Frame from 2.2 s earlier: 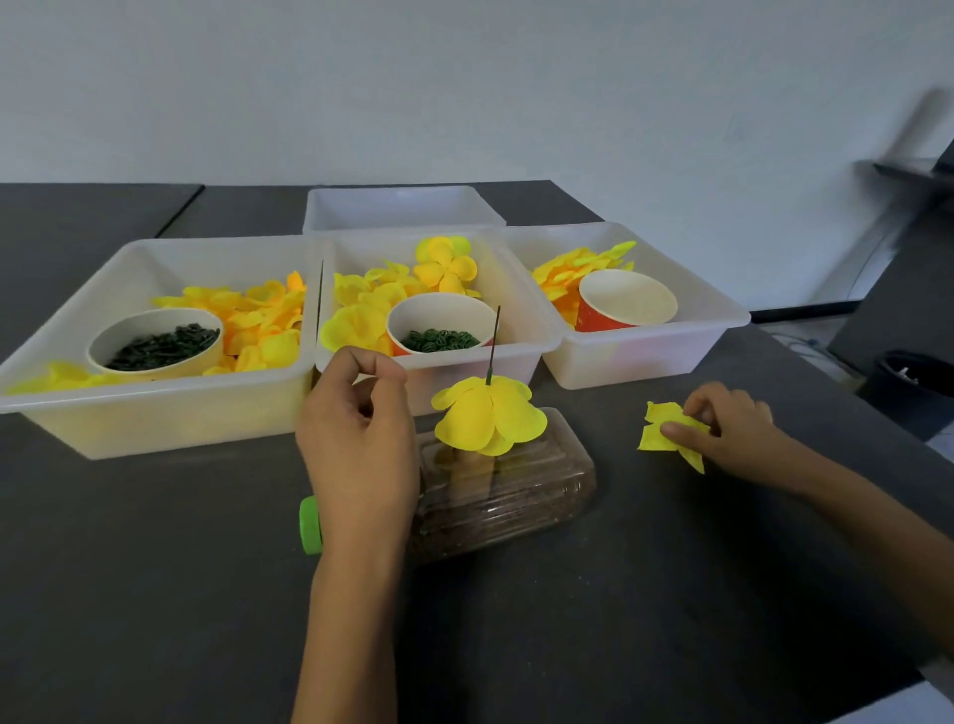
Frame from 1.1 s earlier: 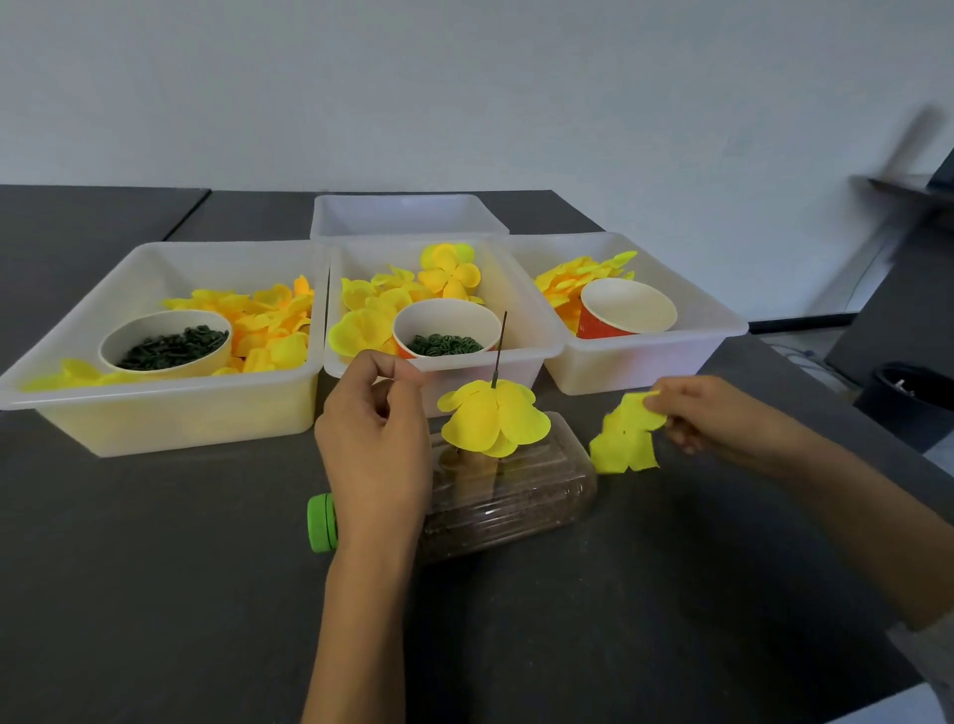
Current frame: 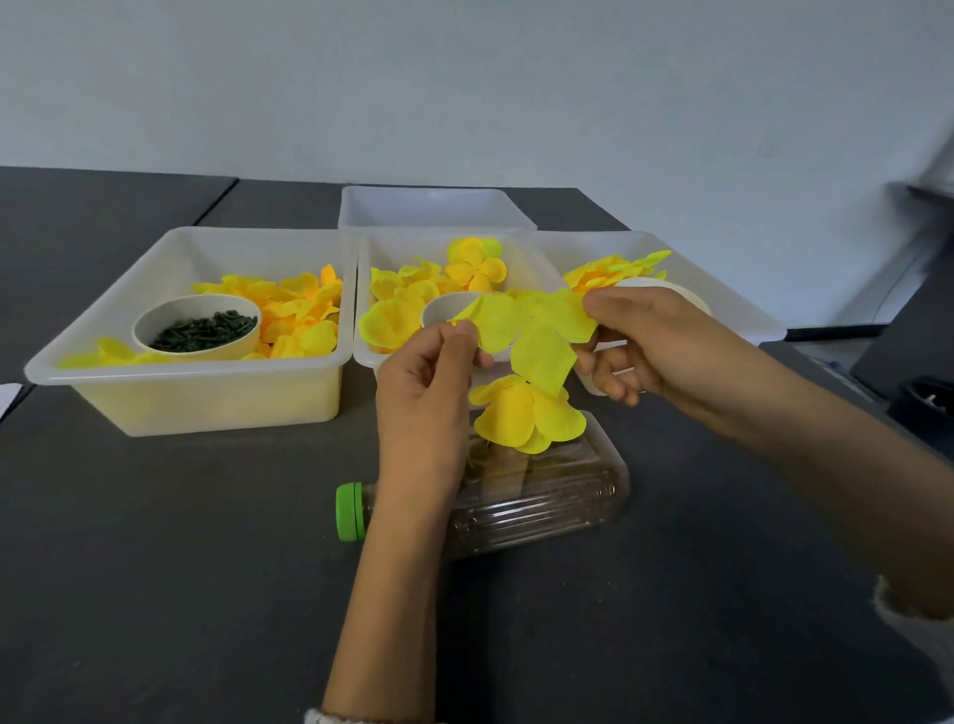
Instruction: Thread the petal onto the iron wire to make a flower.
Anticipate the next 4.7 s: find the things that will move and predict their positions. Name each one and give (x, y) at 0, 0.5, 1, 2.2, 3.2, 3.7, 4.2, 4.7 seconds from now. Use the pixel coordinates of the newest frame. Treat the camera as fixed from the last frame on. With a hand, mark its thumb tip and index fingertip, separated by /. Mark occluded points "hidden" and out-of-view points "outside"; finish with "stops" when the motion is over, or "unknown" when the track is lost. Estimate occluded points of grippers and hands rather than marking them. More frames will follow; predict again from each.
yellow four-lobed petal: (529, 328) (538, 323) (543, 320) (539, 361) (524, 400) stops
yellow four-lobed petal: hidden hidden hidden hidden hidden (631, 268) (644, 260) (616, 185)
left hand: (460, 327)/(483, 373) (480, 322)/(512, 364) (479, 329)/(511, 372) (473, 360)/(497, 400) (476, 385)/(445, 434) (415, 344)/(414, 421) (420, 354)/(426, 423) (413, 350)/(412, 416)
right hand: (580, 296)/(578, 342) (582, 309)/(593, 352) (586, 310)/(597, 352) (582, 329)/(596, 370) (560, 385)/(597, 432) (653, 277)/(646, 266) (662, 254)/(659, 249) (653, 211)/(650, 231)

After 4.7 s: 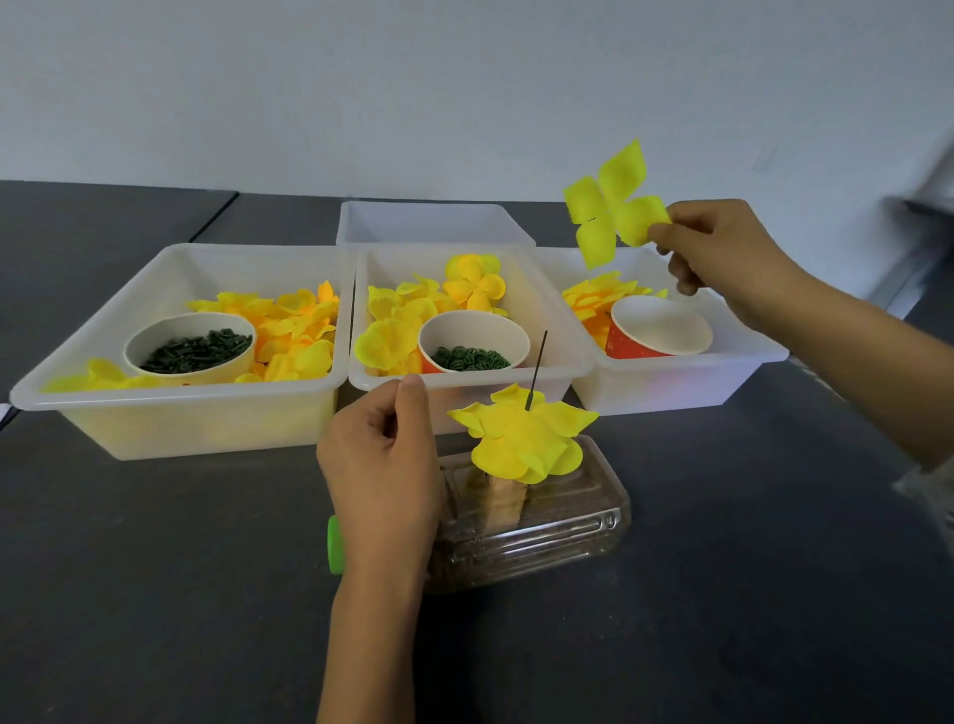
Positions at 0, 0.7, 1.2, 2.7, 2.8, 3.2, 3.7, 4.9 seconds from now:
yellow four-lobed petal: (616, 206) (525, 350) (531, 341) (540, 353) (543, 351) (536, 356) (525, 418) (527, 419)
left hand: (409, 376)/(407, 446) (406, 366)/(460, 413) (424, 351)/(479, 400) (480, 303)/(459, 367) (480, 302)/(471, 363) (479, 320)/(474, 373) (469, 366)/(439, 414) (400, 355)/(422, 426)
right hand: (653, 232)/(650, 253) (604, 309)/(560, 312) (618, 348)/(586, 333) (630, 376)/(601, 371) (633, 376)/(604, 369) (630, 366)/(601, 361) (597, 434)/(577, 438) (637, 256)/(621, 261)

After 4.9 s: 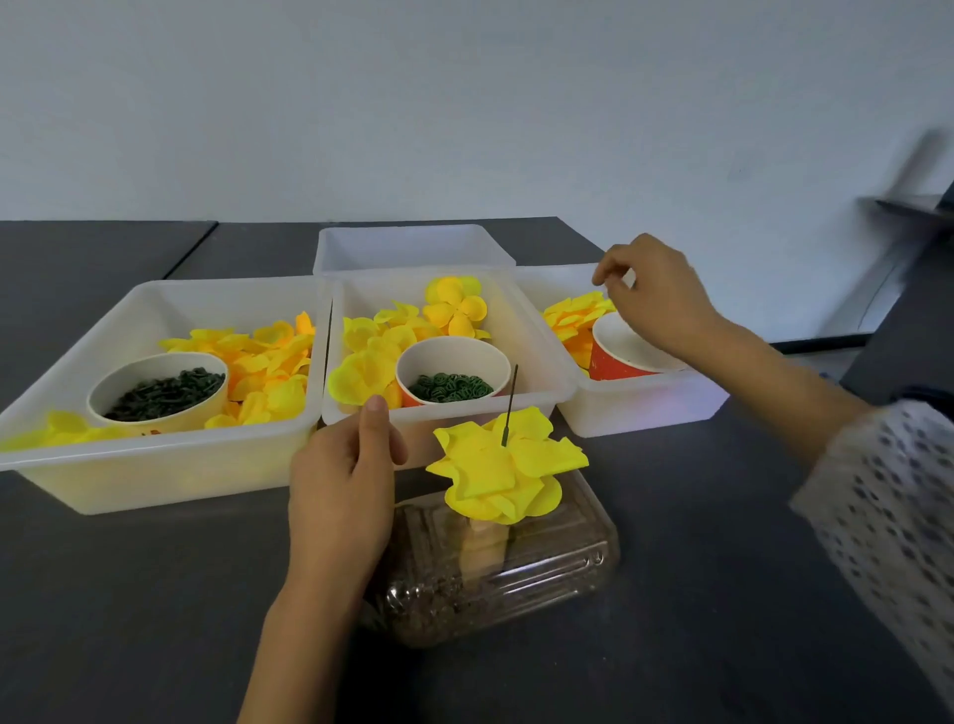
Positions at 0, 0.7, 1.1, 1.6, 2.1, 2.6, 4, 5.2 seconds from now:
yellow four-lobed petal: hidden (578, 240) (555, 254) (511, 353) (510, 374) (515, 374) (503, 456) (529, 454)
left hand: (371, 393)/(398, 465) (386, 409)/(400, 464) (357, 356)/(395, 397) (424, 339)/(447, 413) (445, 376)/(447, 451) (437, 370)/(435, 442) (441, 460)/(436, 528) (547, 518)/(532, 428)
right hand: (613, 275)/(598, 281) (601, 233)/(618, 255) (606, 225)/(608, 295) (566, 317)/(595, 386) (544, 334)/(584, 392) (552, 335)/(594, 385) (532, 423)/(564, 473) (630, 340)/(625, 351)

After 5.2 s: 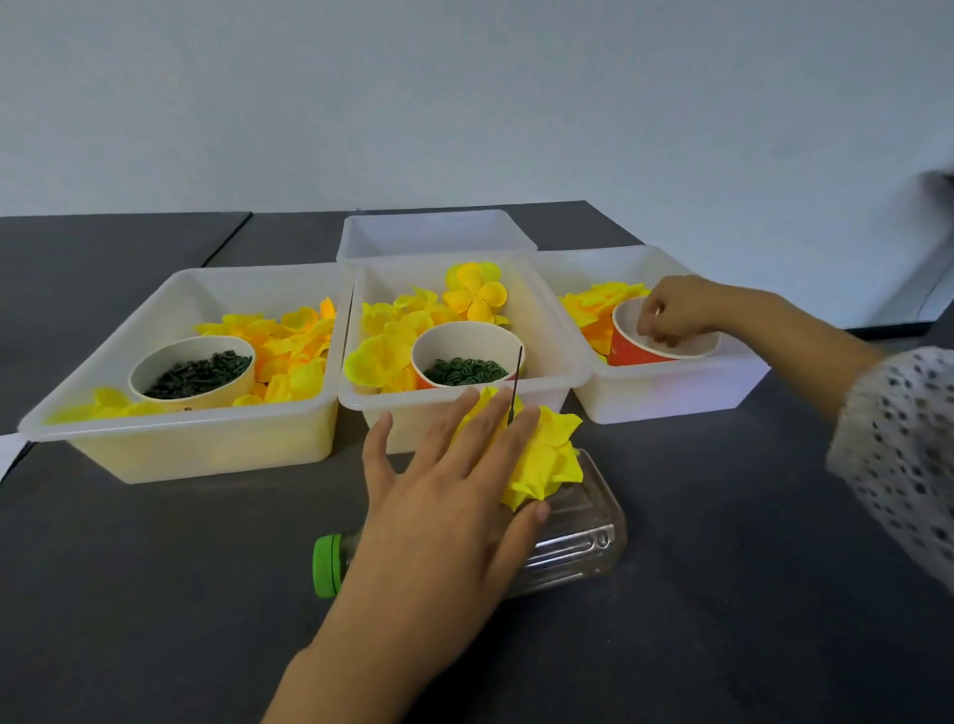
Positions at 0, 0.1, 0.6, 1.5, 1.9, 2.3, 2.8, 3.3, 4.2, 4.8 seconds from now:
yellow fabric rose head: (534, 451) (534, 451) (534, 451) (534, 451) (534, 451) (534, 451) (534, 451) (534, 451) (492, 471) (495, 440)
green star-shaped plastic calyx: hidden hidden hidden (526, 334) (521, 344) (513, 358) (516, 382) (509, 413) (506, 439) (512, 409)
left hand: (546, 499)/(536, 411) (540, 500)/(536, 413) (535, 495)/(535, 417) (547, 488)/(537, 418) (545, 486)/(535, 418) (545, 488)/(535, 419) (545, 487)/(535, 418) (545, 489)/(532, 419) (370, 434)/(417, 403) (390, 442)/(403, 405)
right hand: (651, 326)/(646, 337) (635, 346)/(631, 347) (647, 335)/(654, 345) (530, 328)/(549, 333) (520, 334)/(539, 346) (509, 349)/(495, 362) (504, 345)/(503, 382) (487, 399)/(504, 402) (484, 424)/(500, 431) (497, 393)/(516, 408)

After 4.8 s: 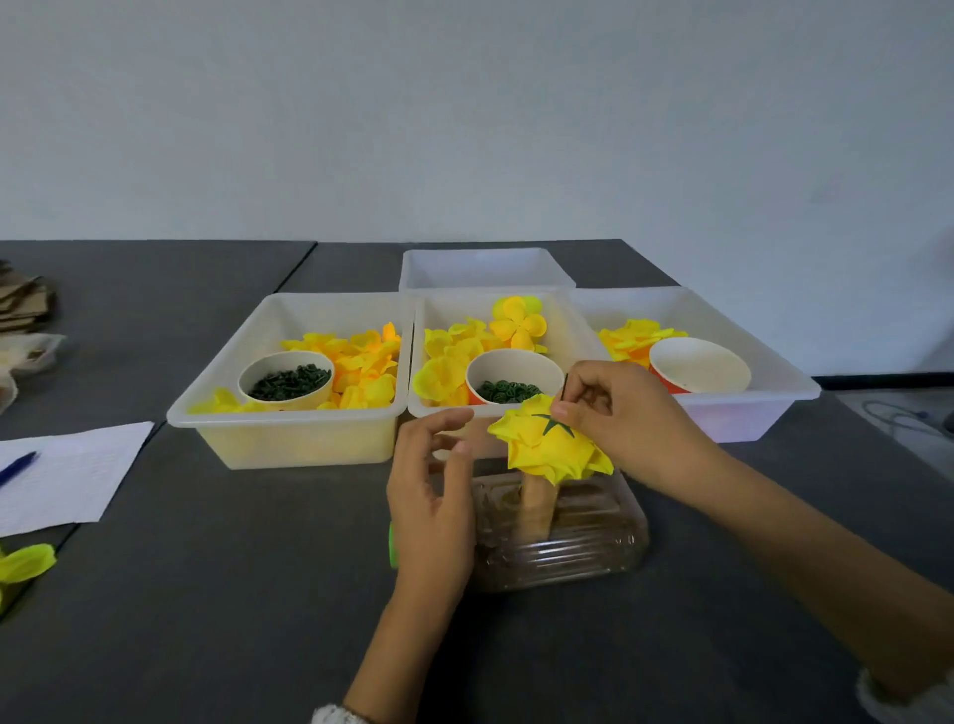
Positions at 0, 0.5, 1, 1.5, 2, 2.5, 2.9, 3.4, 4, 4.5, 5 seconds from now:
yellow fabric rose head: (550, 440) (638, 415) (540, 579) (561, 627) (552, 642) (559, 661) (572, 687) (547, 685) (549, 664) (560, 686) (631, 685)
left hand: (461, 441)/(472, 413) (550, 409)/(577, 396) (586, 597)/(547, 519) (556, 626)/(607, 568) (523, 621)/(589, 568) (547, 645)/(605, 605) (551, 656)/(582, 604) (525, 669)/(551, 612) (555, 672)/(587, 639) outside/(575, 624) (654, 715)/(680, 673)
right hand: (546, 409)/(562, 421) (664, 398)/(578, 374) (679, 535)/(670, 518) (559, 661)/(547, 596) (626, 626)/(606, 634) (568, 691)/(549, 632) (559, 698)/(530, 624) (608, 654)/(601, 616) (552, 678)/(555, 646) (564, 713)/(577, 699) (633, 709)/(649, 682)

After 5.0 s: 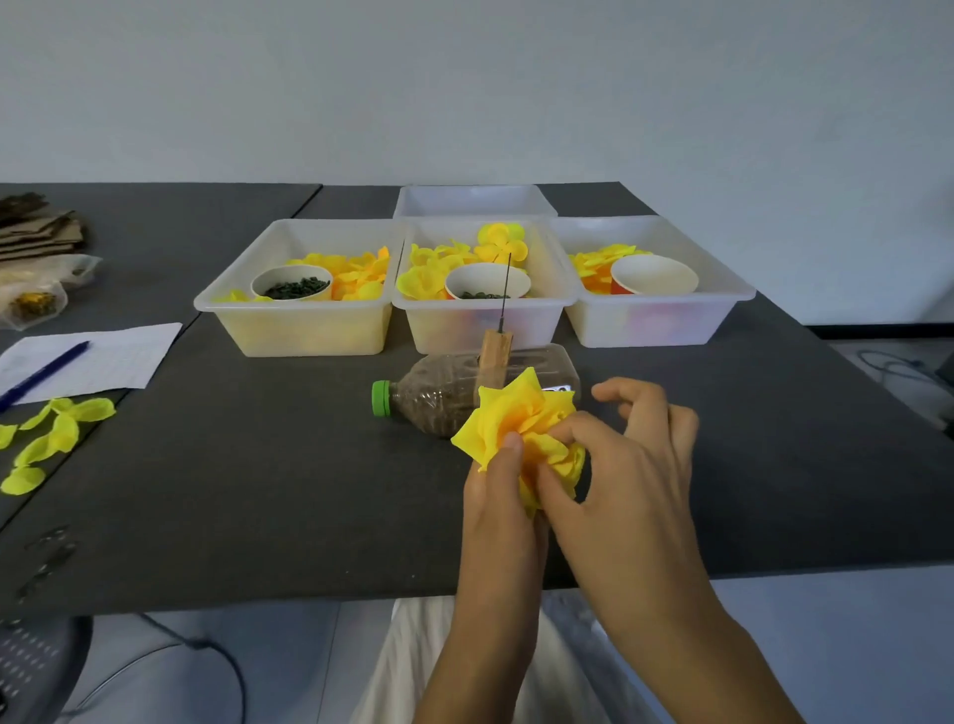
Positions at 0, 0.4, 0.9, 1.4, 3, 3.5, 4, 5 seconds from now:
yellow fabric rose head: (520, 433) (560, 432) (552, 425) (559, 424) (517, 393) (519, 390) (514, 403) (514, 407)
left hand: (525, 434)/(557, 431) (576, 424)/(601, 428) (536, 406)/(558, 393) (552, 408)/(586, 404) (505, 379)/(535, 376) unknown
right hand: (526, 460)/(540, 443) (561, 443)/(569, 448) (577, 467)/(574, 430) (566, 430)/(562, 432) (545, 430)/(571, 420) (528, 415)/(544, 411) (582, 361)/(571, 352) (498, 476)/(510, 304)

